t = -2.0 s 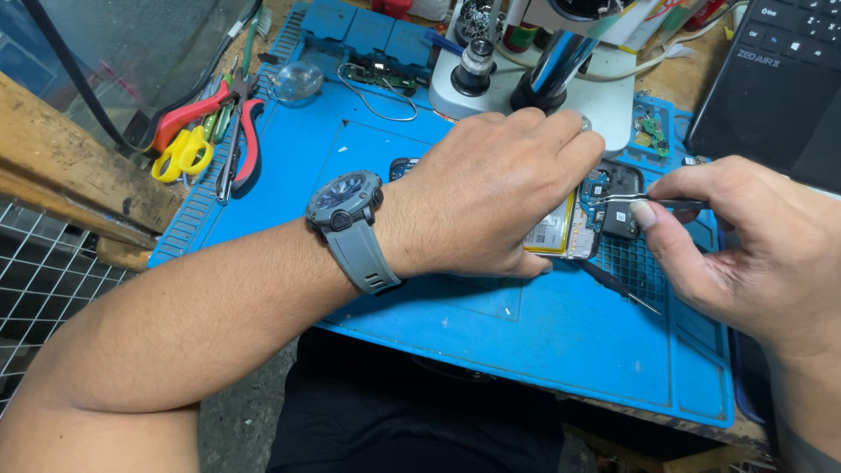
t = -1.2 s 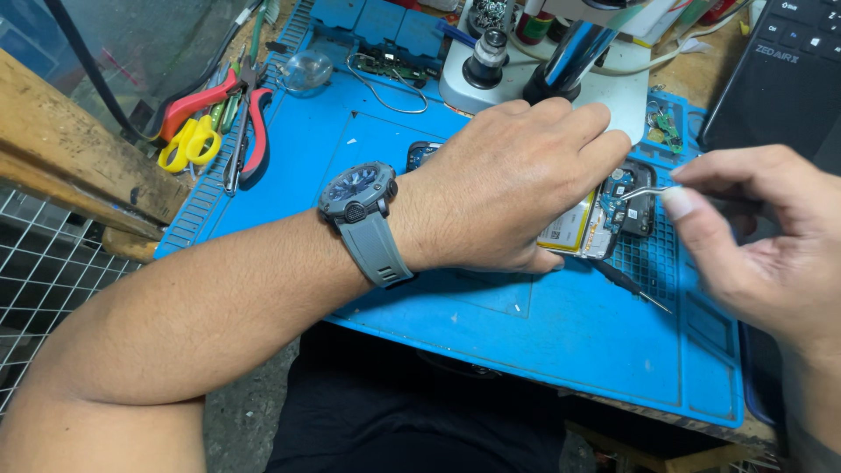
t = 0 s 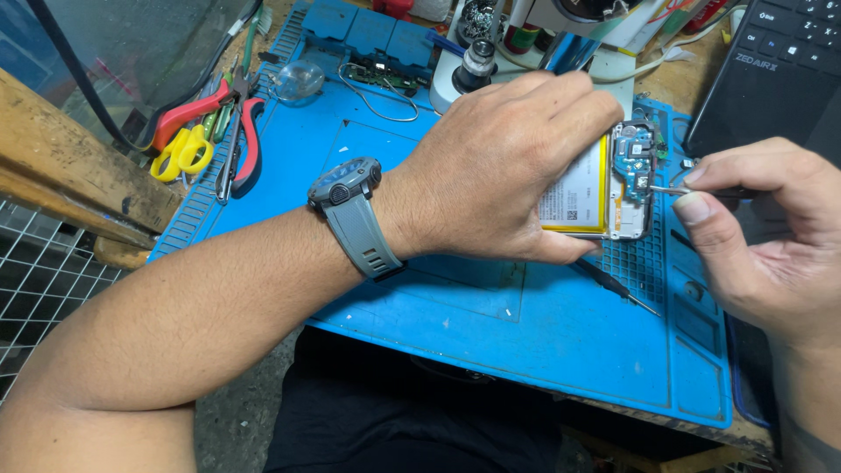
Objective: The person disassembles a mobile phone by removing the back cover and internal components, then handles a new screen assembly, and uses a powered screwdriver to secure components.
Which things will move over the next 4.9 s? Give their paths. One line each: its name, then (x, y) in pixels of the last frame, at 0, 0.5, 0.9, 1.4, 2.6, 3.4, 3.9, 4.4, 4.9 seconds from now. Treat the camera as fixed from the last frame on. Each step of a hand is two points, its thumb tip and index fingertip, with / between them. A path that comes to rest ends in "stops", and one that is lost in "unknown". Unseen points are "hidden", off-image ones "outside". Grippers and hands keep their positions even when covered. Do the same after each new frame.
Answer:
phone chassis with motherboard: (581, 194) (578, 189) (573, 172) (573, 165) (586, 218) (584, 143) (615, 200) (585, 132) (578, 124)
curved metal tweezers: (681, 191) (687, 170) (706, 138) (657, 159) hidden hidden hidden (718, 131) (653, 157)
small blue circuit board: (633, 166) (649, 157) (688, 169) stops
yellow-edged phone battery: (576, 197) (569, 190) (562, 176) (565, 168) (589, 218) (565, 198) (587, 207) (561, 140) (554, 133)
left hand: (588, 249)/(616, 119) (582, 240)/(612, 120) (570, 227)/(603, 101) (577, 221)/(614, 94) (635, 307)/(650, 135) (504, 181)/(530, 143) (607, 196)/(609, 160) (561, 191)/(581, 68) (565, 175)/(572, 52)
right hand: (683, 196)/(697, 186) (700, 183)/(718, 180) (732, 149)/(739, 151) (673, 167)/(680, 155) (631, 194)/(610, 174) (708, 206)/(670, 197) (689, 174)/(704, 157) (724, 146)/(716, 146) (687, 173)/(689, 144)

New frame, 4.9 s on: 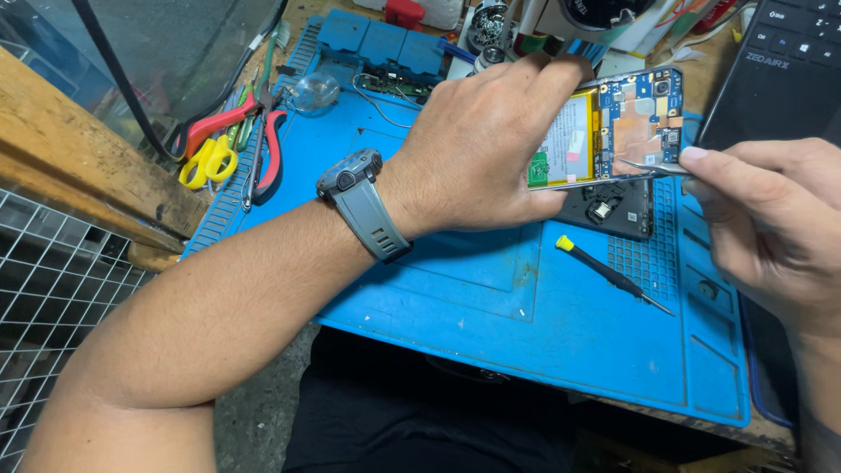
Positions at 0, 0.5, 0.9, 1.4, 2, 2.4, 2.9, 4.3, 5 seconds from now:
phone chassis with motherboard: (587, 135) (587, 137) (585, 135) (594, 136) (622, 168) (625, 152) (623, 161) (626, 159) (674, 126)
curved metal tweezers: (662, 167) (659, 170) (651, 169) (664, 171) (673, 194) (780, 221) stops
yellow-edged phone battery: (564, 145) (563, 147) (562, 145) (569, 144) (590, 195) (600, 182) (591, 195) (590, 194) hidden
left hand: (575, 185)/(580, 68) (571, 186)/(577, 70) (572, 185)/(575, 67) (572, 190)/(579, 73) (614, 169)/(609, 144) (598, 145)/(613, 117) (606, 135)/(643, 127) (587, 111)/(654, 167) (604, 166)/(654, 115)
right hand: (697, 182)/(698, 154) (688, 180)/(683, 157) (675, 177)/(671, 152) (705, 190)/(706, 165) (682, 206)/(687, 192) (643, 256)/(707, 195) (596, 243)/(616, 199) (642, 243)/(638, 257) (596, 211)/(633, 209)

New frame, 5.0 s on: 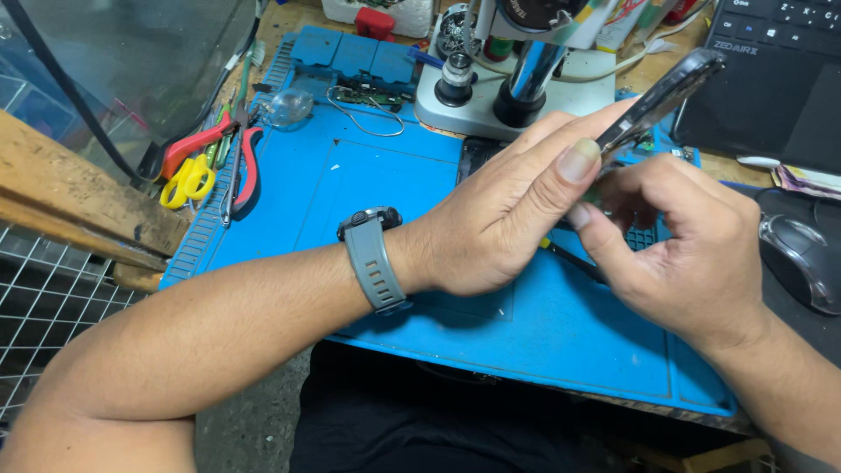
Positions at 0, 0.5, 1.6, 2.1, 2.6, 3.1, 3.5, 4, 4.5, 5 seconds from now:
phone chassis with motherboard: (637, 121) (625, 120) (614, 125) (623, 119) (606, 129) (587, 143) (578, 145) (580, 143) (598, 154) (584, 147)
yellow-edged phone battery: hidden hidden (593, 165) (586, 170) (578, 176) (570, 181) (561, 187) (566, 183) (580, 183) (567, 186)
left hand: (569, 165)/(621, 110) (564, 148)/(620, 92) (568, 129)/(619, 154) (577, 162)/(623, 126) (566, 152)/(615, 139) (551, 157)/(599, 137) (537, 148)/(592, 151) (546, 148)/(593, 136) (556, 162)/(606, 139) (545, 164)/(590, 172)
right hand: (577, 208)/(613, 204) (590, 201)/(606, 198) (606, 196)/(625, 206) (584, 197)/(610, 208) (569, 207)/(594, 192) (579, 202)/(592, 193) (590, 197)/(601, 193) (564, 220)/(599, 196) (575, 206)/(594, 207) (583, 194)/(594, 199)

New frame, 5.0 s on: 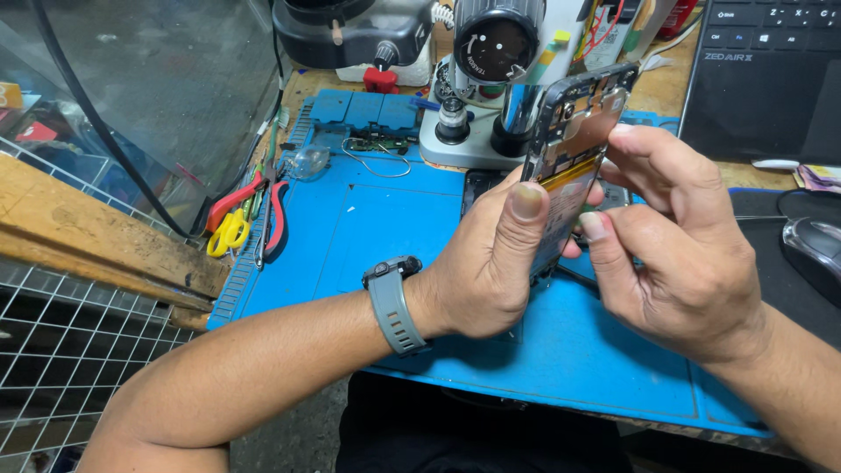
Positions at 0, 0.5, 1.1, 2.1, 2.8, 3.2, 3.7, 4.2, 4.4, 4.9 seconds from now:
phone chassis with motherboard: (572, 173) (564, 155) (568, 175) (595, 191) (597, 198) (596, 203) (597, 206) (586, 203) (573, 176) (571, 156)
yellow-edged phone battery: (562, 210) (578, 249) (700, 213) (672, 210) stops
left hand: (528, 195)/(587, 194) (515, 195)/(577, 157) (512, 125)/(604, 152) (550, 173)/(627, 193) (555, 176)/(630, 201) (568, 186)/(636, 190) (565, 187)/(619, 223) (544, 172)/(628, 213) (530, 145)/(616, 194) (512, 136)/(599, 155)
right hand: (581, 216)/(593, 219) (625, 212)/(642, 236) (684, 164)/(683, 156) (618, 176)/(646, 168) (607, 200)/(661, 185) (612, 192)/(641, 172) (601, 206)/(653, 181) (610, 193)/(620, 179) (615, 215)/(610, 209) (574, 346)/(595, 295)

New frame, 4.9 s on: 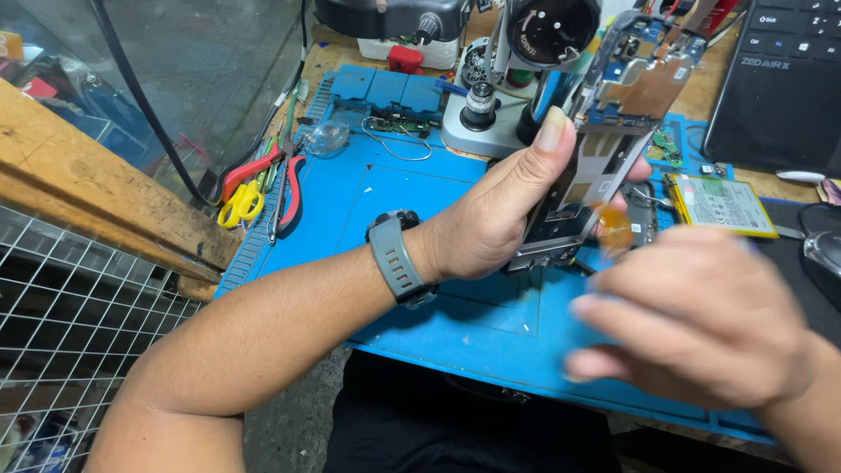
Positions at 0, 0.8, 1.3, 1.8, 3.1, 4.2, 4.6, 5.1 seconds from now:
phone chassis with motherboard: (605, 151) (636, 225) (644, 228) (647, 225) (644, 231) (664, 184) (684, 203) (683, 197)
phone display panel with flex cable: hidden (682, 167) (670, 175) (670, 174) (670, 173) (642, 162) (661, 176) (657, 170)
left hand: (549, 125)/(631, 153) (624, 253)/(666, 178) (575, 309)/(653, 219) (581, 311)/(655, 225) (581, 317)/(659, 230) (618, 277)/(651, 175) (642, 284)/(656, 199) (641, 270)/(652, 205)
right hand: (590, 344)/(618, 294) (623, 262)/(667, 185) (623, 262)/(666, 189) (617, 260)/(670, 184) (611, 273)/(678, 188) (654, 248)/(762, 127) (650, 250)/(778, 51) (643, 243)/(744, 84)

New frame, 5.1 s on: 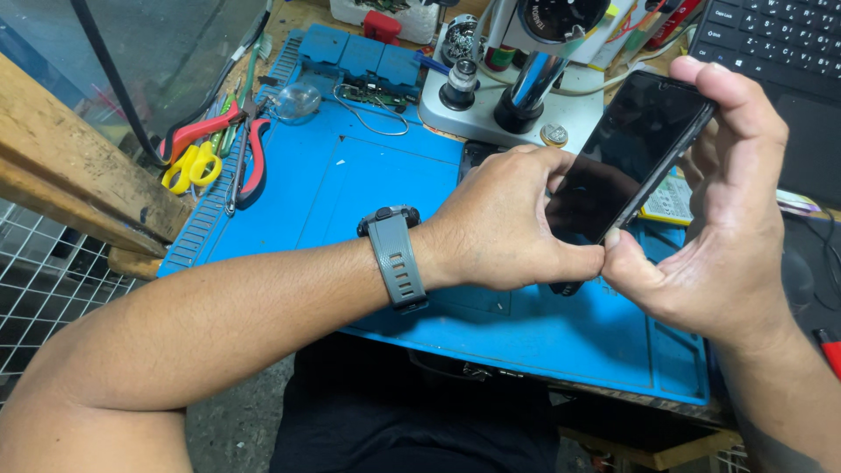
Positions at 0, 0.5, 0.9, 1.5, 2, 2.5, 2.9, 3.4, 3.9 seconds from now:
phone chassis with motherboard: (644, 191) (638, 184) (633, 182) (615, 124) (603, 114) (611, 145) (618, 189) (627, 188) (650, 190)
phone display panel with flex cable: (623, 164) (609, 143) (610, 153) (567, 96) (556, 97) (591, 113) (611, 146) (597, 106) (613, 104)
left hand: (602, 258)/(612, 198) (595, 257)/(596, 183) (600, 287)/(596, 183) (546, 234)/(589, 120) (553, 220)/(579, 109) (553, 235)/(576, 135) (576, 208)/(583, 149) (572, 130)/(570, 164) (581, 146)/(583, 157)
right hand: (605, 232)/(709, 88) (600, 218)/(714, 98) (724, 193)/(727, 90) (578, 182)/(586, 138) (618, 139)/(606, 122) (701, 141)/(702, 83) (653, 208)/(683, 81) (700, 190)/(676, 70) (752, 230)/(732, 110)

